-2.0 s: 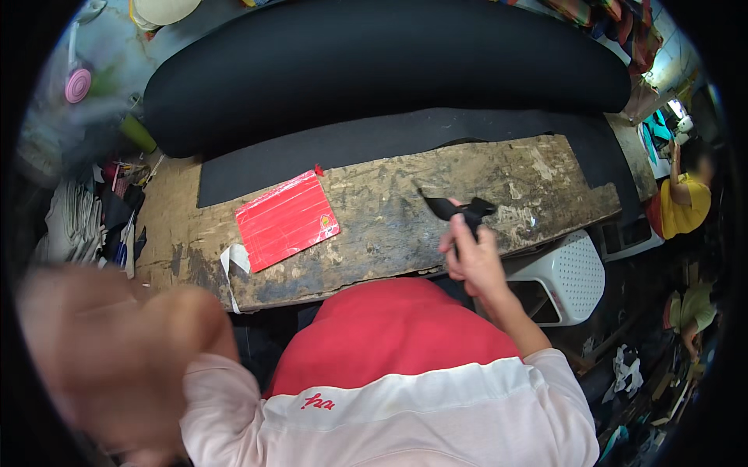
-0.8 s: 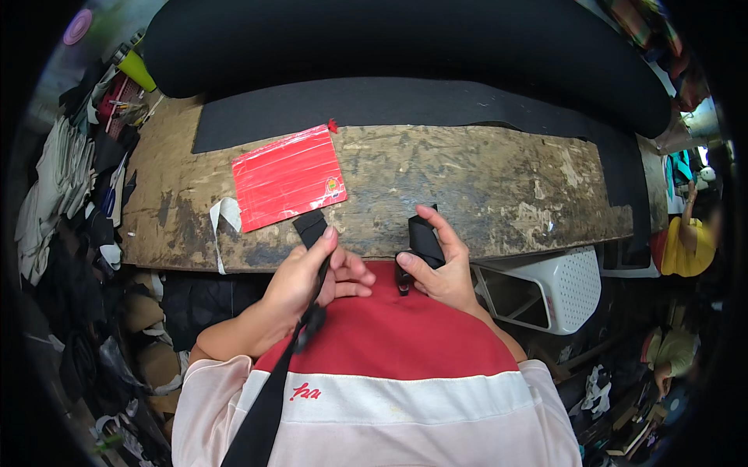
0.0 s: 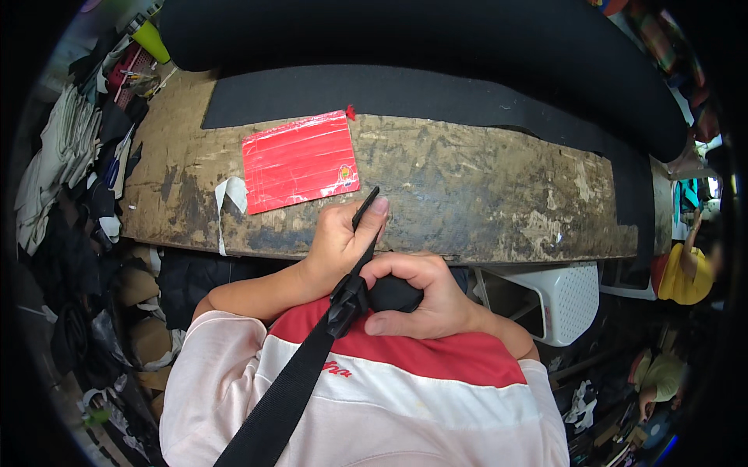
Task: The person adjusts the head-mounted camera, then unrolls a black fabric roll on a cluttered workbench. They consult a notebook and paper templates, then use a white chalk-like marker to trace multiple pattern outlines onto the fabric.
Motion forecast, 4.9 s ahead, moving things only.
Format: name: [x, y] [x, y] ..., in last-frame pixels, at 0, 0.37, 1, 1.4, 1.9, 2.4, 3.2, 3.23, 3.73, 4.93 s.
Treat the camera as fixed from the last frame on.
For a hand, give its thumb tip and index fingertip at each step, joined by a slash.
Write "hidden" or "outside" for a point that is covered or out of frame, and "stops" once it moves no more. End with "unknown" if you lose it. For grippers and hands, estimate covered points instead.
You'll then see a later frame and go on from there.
left hand: [381, 198]/[372, 237] [396, 187]/[383, 218] [419, 165]/[415, 208] [407, 153]/[397, 193] [375, 319]/[359, 303] [313, 258]/[322, 247] [392, 304]/[400, 308] [390, 299]/[399, 303] [379, 275]/[384, 287] [325, 248]/[322, 228]
right hand: [359, 340]/[356, 284] [370, 303]/[359, 266] [386, 267]/[388, 238] [383, 275]/[393, 241] [376, 268]/[387, 225] [443, 215]/[443, 217] [446, 219]/[465, 211] [448, 217]/[469, 210] [419, 273]/[448, 209] [377, 285]/[392, 249]

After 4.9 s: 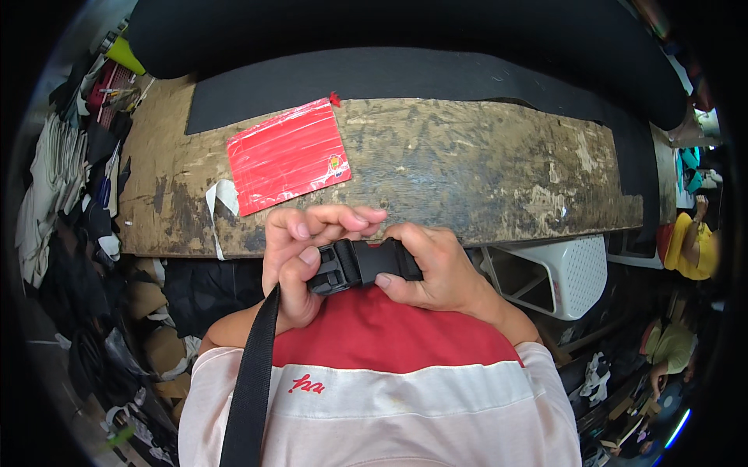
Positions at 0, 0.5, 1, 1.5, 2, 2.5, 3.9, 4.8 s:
left hand: [315, 251]/[309, 231] [300, 271]/[338, 214] [343, 301]/[334, 170] [241, 259]/[267, 196] [293, 290]/[357, 201] [272, 267]/[331, 213] [415, 322]/[430, 311] [460, 325]/[477, 313]
right hand: [376, 281]/[388, 241] [371, 293]/[386, 249] [369, 281]/[358, 246] [380, 236]/[376, 224] [375, 266]/[380, 250] [363, 284]/[362, 245] [452, 288]/[451, 275] [498, 288]/[492, 284]

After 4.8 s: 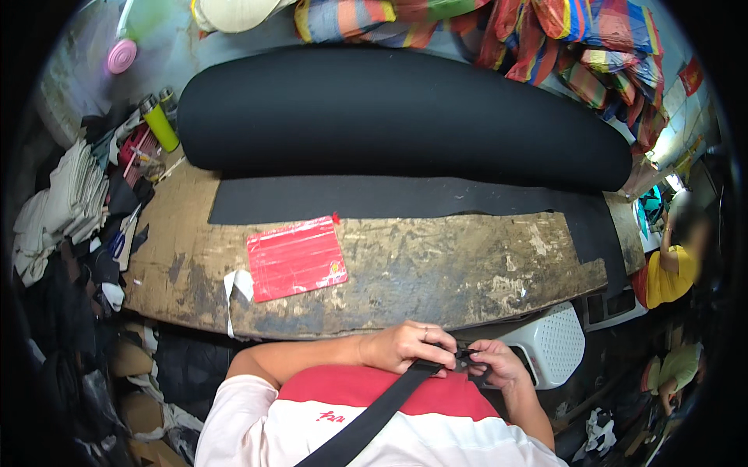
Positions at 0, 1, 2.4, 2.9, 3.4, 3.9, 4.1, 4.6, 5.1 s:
red notebook: [297, 258] [297, 258] [307, 259] [318, 259] [318, 259] [309, 260] [323, 256] [263, 250] [157, 224]
left hand: [439, 377]/[450, 365] [274, 285]/[254, 245] [279, 271]/[291, 267] [290, 277]/[307, 271] [280, 272]/[295, 273] [257, 274]/[280, 266] [270, 272]/[288, 259] [234, 257]/[225, 252] [234, 222]/[253, 234]
right hand: [471, 359]/[466, 357] [394, 339]/[372, 315] [358, 269]/[358, 256] [359, 264]/[365, 247] [371, 257]/[368, 249] [365, 264]/[366, 253] [366, 263]/[371, 248] [361, 284]/[360, 265] [503, 228]/[495, 233]

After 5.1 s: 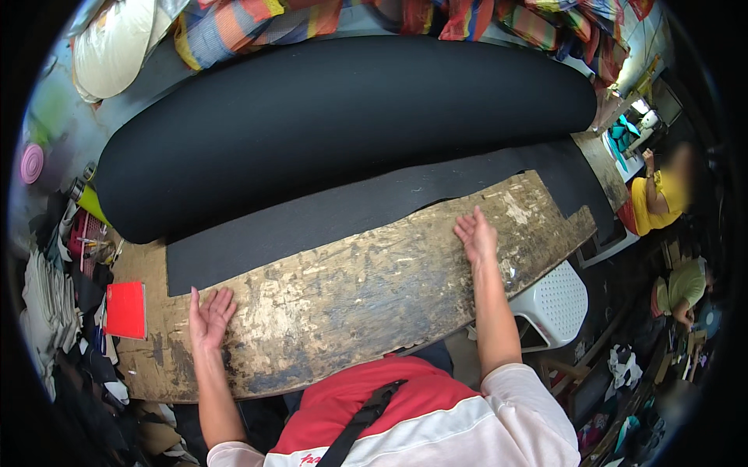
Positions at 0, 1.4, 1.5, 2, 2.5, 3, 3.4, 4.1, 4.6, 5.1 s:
black fabric roll: [345, 114] [332, 118] [335, 117] [328, 116] [319, 113] [304, 110] [310, 117] [329, 136] [309, 188] [284, 222]
left hand: [192, 288]/[217, 289] [256, 238]/[236, 244] [255, 238]/[236, 244] [254, 238]/[237, 245] [261, 231]/[246, 254] [264, 229]/[247, 243] [211, 240]/[227, 255] [206, 293]/[203, 313] [213, 346]/[217, 369] [227, 364]/[193, 367]
right hand: [475, 206]/[467, 212] [445, 187]/[464, 165] [451, 187]/[467, 171] [452, 187]/[464, 172] [455, 188]/[464, 176] [459, 182]/[469, 173] [498, 161]/[485, 168] [483, 205]/[493, 215] [505, 246]/[514, 258] [441, 273]/[479, 228]

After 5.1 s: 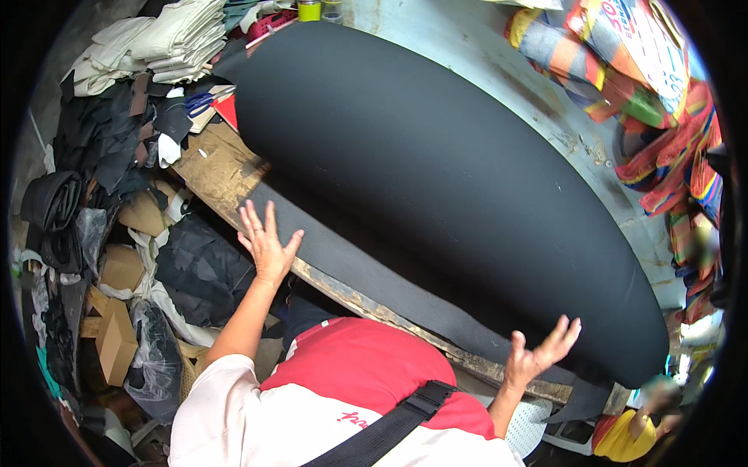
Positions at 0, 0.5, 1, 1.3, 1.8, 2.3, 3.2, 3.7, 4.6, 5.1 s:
black fabric roll: [456, 193] [452, 135] [477, 122] [480, 120] [457, 101] [444, 100] [444, 100] [444, 100] [469, 84] [477, 94]
bunch of paper templates: hidden [218, 91] [218, 91] [218, 84] [203, 15] [230, 66] [230, 66] [230, 66] [297, 117] [304, 133]
small cardboard template marked DM: hidden [208, 117] [208, 117] [208, 117] [208, 117] [208, 117] [218, 105] [252, 112] [264, 110] [264, 110]
left hand: [298, 233]/[269, 205] [281, 221]/[273, 213] [215, 136]/[210, 117] [209, 127]/[214, 112] [203, 84]/[214, 68] [242, 134]/[239, 125] [211, 119]/[212, 111] [241, 115]/[241, 112] [318, 183]/[307, 167] [309, 181]/[296, 170]
right hand: [528, 326]/[571, 321] [495, 154]/[526, 135] [497, 62]/[522, 67] [500, 54]/[523, 67] [500, 52]/[505, 56] [338, 175]/[369, 154] [300, 168]/[317, 168] [358, 87]/[379, 75] [419, 58]/[453, 36] [339, 52]/[352, 16]

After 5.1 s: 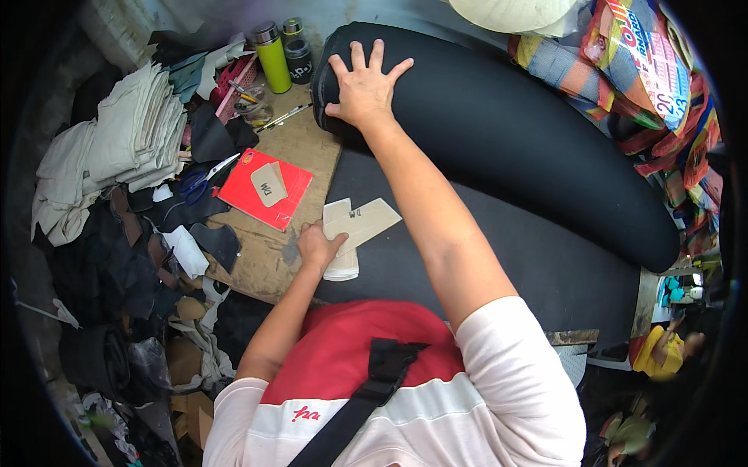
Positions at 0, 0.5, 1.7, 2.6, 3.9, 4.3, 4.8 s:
red notebook: [264, 189] [264, 189] [264, 189] [225, 165] [393, 142] [397, 131] [402, 129]
black fabric roll: [497, 134] [489, 126] [547, 184] stops
bunch of paper templates: [353, 231] [334, 226] [337, 235] [382, 226] stops
left hand: [344, 236]/[325, 228] [329, 232]/[323, 226] [325, 231]/[341, 228] [206, 197]/[200, 192] [321, 172]/[315, 151] [333, 171]/[328, 150] [348, 180]/[323, 141]
right hand: [334, 105]/[336, 58] [342, 110]/[344, 69] [347, 234]/[352, 220] [335, 197]/[341, 171] [440, 176]/[484, 159] [361, 247]/[361, 202] [428, 177]/[497, 142]

